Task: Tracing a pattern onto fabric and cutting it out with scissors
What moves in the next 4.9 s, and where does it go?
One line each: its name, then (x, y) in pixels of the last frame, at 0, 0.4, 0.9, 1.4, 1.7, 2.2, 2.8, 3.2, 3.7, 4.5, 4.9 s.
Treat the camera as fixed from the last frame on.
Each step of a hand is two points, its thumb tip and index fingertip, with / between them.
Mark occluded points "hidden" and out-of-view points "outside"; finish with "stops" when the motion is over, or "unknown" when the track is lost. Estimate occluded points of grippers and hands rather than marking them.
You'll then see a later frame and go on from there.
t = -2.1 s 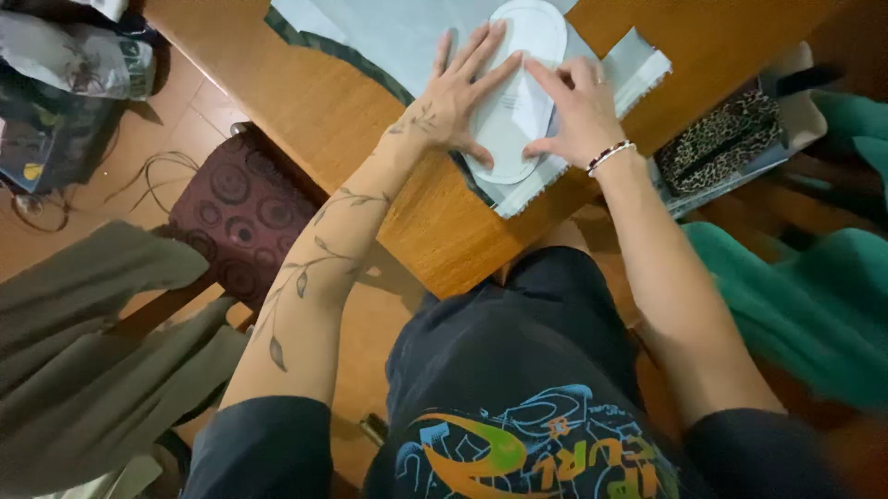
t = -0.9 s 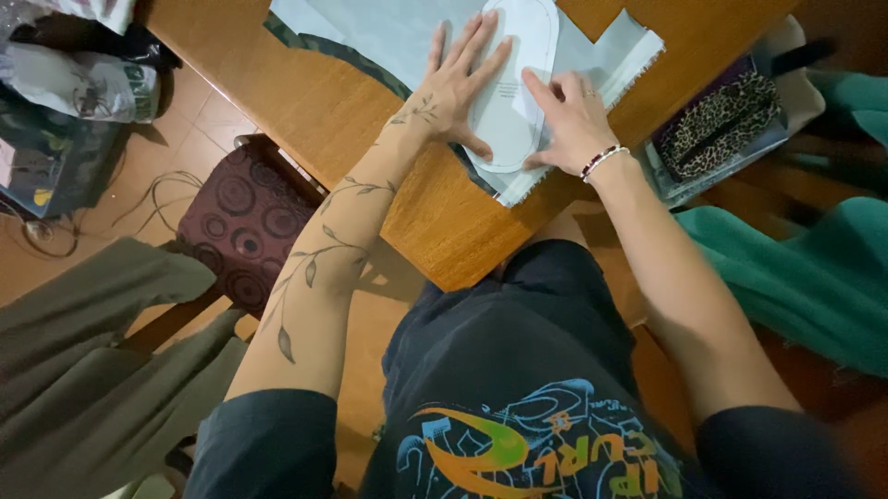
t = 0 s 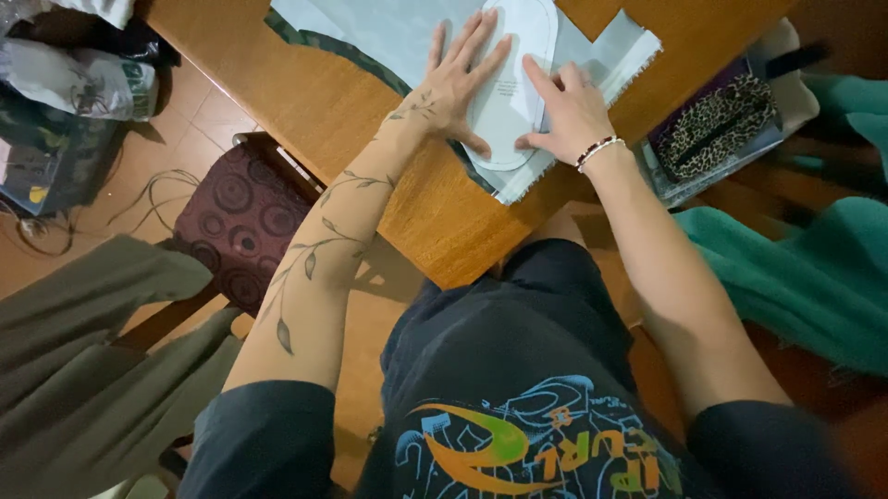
left hand: (491, 162)/(511, 37) (491, 161)/(508, 37) (488, 164)/(507, 37) (489, 164)/(508, 36) (489, 165)/(507, 36) (490, 163)/(512, 34) (516, 131)/(511, 32) (529, 58)/(541, 14) (537, 49)/(542, 3) (529, 62)/(540, 4) (534, 58)/outside
right hand: (517, 144)/(526, 62) (517, 145)/(527, 64) (522, 151)/(546, 20) (521, 149)/(549, 15) (522, 148)/(550, 15) (522, 148)/(553, 13) (524, 148)/(555, 10) (535, 136)/(555, 8) (531, 149)/(550, 18) outside outside

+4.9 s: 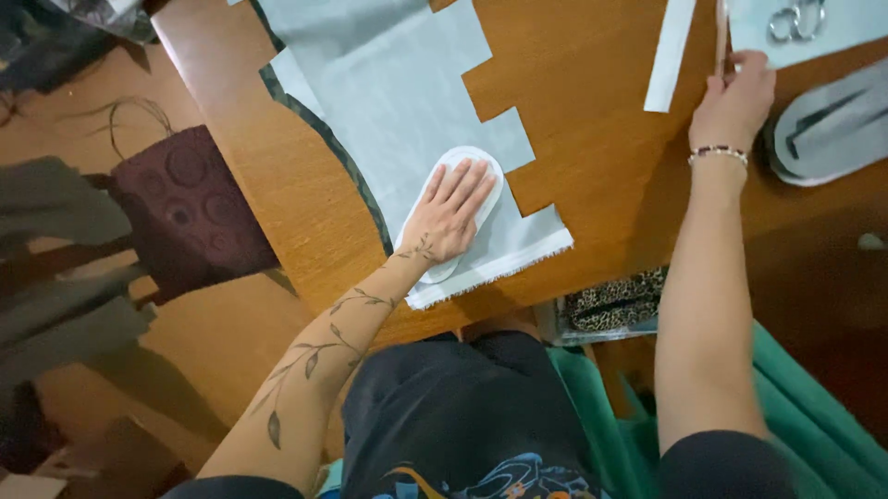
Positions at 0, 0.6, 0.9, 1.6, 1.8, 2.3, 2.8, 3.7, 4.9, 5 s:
orange pen with clear cap: (721, 37) (502, 139) (494, 137) (512, 148) (518, 155) (522, 176) (530, 189) (527, 184) (508, 221) (508, 223)
left hand: (472, 215)/(493, 178) (473, 217)/(485, 175) (471, 212)/(482, 168) (470, 210)/(485, 163) (471, 210)/(486, 162) (467, 209)/(485, 161) (469, 212)/(485, 164) stops
right hand: (719, 81)/(732, 60) (470, 137)/(472, 139) (465, 135)/(471, 135) (484, 143)/(490, 144) (494, 149)/(496, 151) (505, 167)/(502, 165) (509, 178)/(508, 179) (508, 171)/(507, 167) (492, 211)/(493, 207) (491, 212)/(492, 209)

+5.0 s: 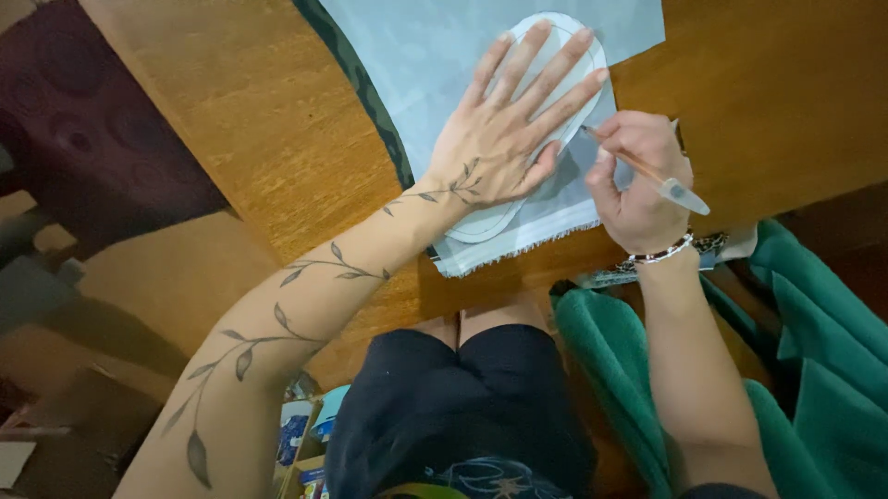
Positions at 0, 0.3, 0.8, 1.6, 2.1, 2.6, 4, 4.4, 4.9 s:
orange pen with clear cap: (647, 171) (631, 187) (605, 208) (566, 250) (610, 241) outside (591, 22) (584, 31) (578, 41)
left hand: (561, 135)/(606, 70) (564, 137)/(604, 72) (566, 140)/(599, 75) (564, 139)/(599, 79) (565, 142)/(598, 73) (560, 144)/(589, 72) (555, 147)/(580, 74) (555, 148)/(577, 70) (560, 147)/(580, 66)
right hand: (608, 149)/(609, 142) (591, 166)/(592, 160) (569, 187)/(572, 182) (533, 230)/(535, 221) (555, 231)/(556, 225) (583, 2)/(568, 16) (544, 15)/(553, 15) (542, 19)/(547, 23) (533, 33)/(537, 33)

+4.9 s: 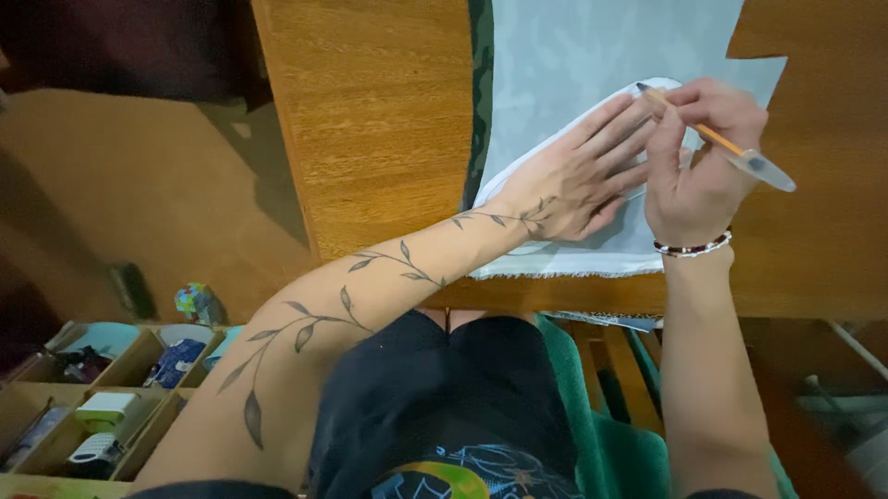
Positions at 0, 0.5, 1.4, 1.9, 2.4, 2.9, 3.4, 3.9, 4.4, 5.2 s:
orange pen with clear cap: (716, 137) (736, 130) (670, 152) (613, 182) (562, 208) (804, 125) (708, 118) (689, 131) (575, 223) (549, 220)
left hand: (628, 207)/(678, 147) (628, 204)/(680, 152) (626, 209)/(628, 157) (621, 168)/(678, 130) (632, 156)/(689, 142) (625, 202)/(690, 146) (607, 210)/(648, 161) (582, 246)/(583, 194) (572, 248)/(574, 195) (569, 249)/(568, 199)
right hand: (680, 111)/(681, 112) (701, 104)/(709, 105) (633, 129)/(639, 126) (577, 162)/(586, 153) (528, 184)/(532, 180) (775, 138)/(729, 117) (672, 141)/(698, 158) (659, 153)/(671, 147) (508, 206)/(537, 209) (492, 201)/(501, 206)

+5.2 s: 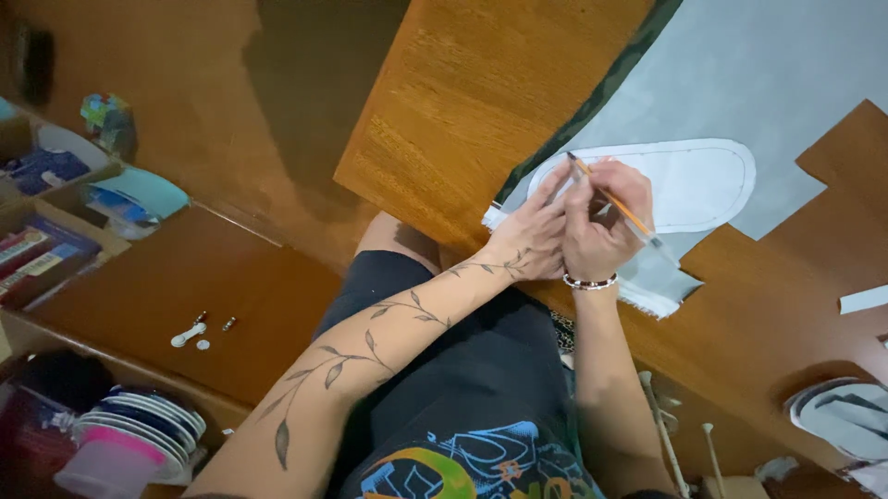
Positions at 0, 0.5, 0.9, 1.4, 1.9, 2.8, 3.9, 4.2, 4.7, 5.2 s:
orange pen with clear cap: (624, 211) (610, 212) (605, 213) (596, 216) (598, 219) (589, 215) (714, 179) (790, 256) (602, 336) (597, 311)
left hand: (586, 251)/(610, 210) (592, 258)/(609, 207) (595, 253)/(614, 206) (600, 253)/(613, 208) (596, 256)/(614, 208) (609, 246)/(621, 210) (607, 205)/(636, 213) (576, 185)/(625, 197) (559, 203)/(620, 212) (563, 206)/(608, 222)
right hand: (583, 170)/(590, 178) (567, 175)/(573, 183) (559, 182)/(566, 187) (555, 188)/(559, 190) (556, 188)/(559, 193) (546, 197)/(546, 199) (653, 209)/(678, 221) (723, 271)/(683, 232) (602, 309)/(605, 308) (598, 290)/(607, 284)

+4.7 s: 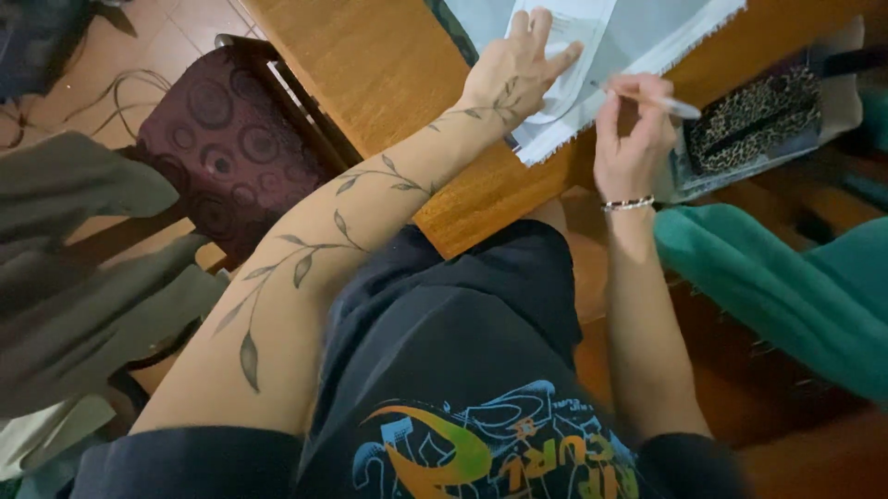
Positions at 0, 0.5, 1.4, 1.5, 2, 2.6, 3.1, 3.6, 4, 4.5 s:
white oval paper pattern: (572, 35) (572, 35) (572, 35) (572, 35) (572, 35) (572, 35) (572, 35) (572, 35) (570, 9) outside
orange pen with clear cap: (648, 98) (627, 94) (602, 129) (597, 130) (579, 138) (613, 127) (686, 9) outside outside outside
left hand: (550, 93)/(578, 37) (555, 90)/(588, 50) (550, 107)/(587, 45) (548, 106)/(586, 45) (543, 105)/(587, 47) (547, 108)/(588, 45) (543, 116)/(567, 20) (547, 81)/(575, 20) (538, 111)/outside (608, 92)/outside
right hand: (616, 91)/(618, 87) (605, 87)/(603, 77) (577, 124)/(577, 121) (572, 127)/(571, 125) (555, 134)/(553, 129) (574, 118)/(573, 109) (626, 51)/(640, 46) (614, 0)/outside (588, 14)/outside (621, 2)/outside

